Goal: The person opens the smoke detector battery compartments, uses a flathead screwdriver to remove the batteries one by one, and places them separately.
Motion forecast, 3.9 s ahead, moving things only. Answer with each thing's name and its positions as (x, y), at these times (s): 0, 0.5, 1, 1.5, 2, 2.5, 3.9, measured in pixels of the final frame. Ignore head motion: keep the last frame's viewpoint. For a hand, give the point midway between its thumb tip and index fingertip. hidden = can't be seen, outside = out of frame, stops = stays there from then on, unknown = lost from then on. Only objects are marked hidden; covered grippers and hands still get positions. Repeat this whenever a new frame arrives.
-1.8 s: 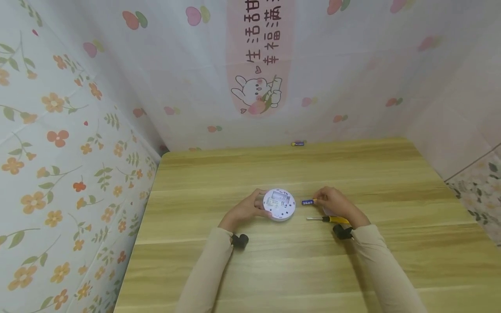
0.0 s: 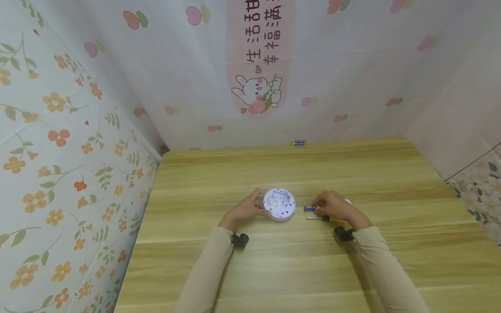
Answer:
right hand: (317, 209) (319, 208) (328, 202) (335, 203) (334, 201) stops

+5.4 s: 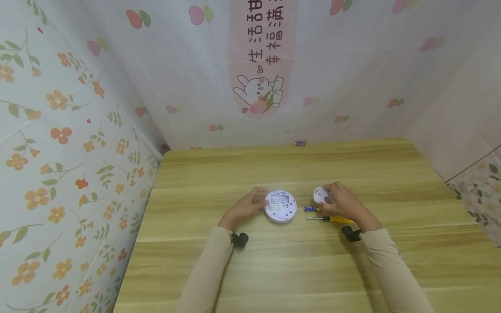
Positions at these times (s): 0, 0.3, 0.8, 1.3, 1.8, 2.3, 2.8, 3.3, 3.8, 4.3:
white round battery cover: (322, 195) (320, 197) (309, 199) (291, 201) (277, 203) (275, 203) (275, 204) (275, 204) (275, 204) (279, 206)
right hand: (325, 197) (324, 199) (311, 201) (293, 204) (282, 205) (277, 205) (276, 206) (276, 205) (276, 206) (289, 204)

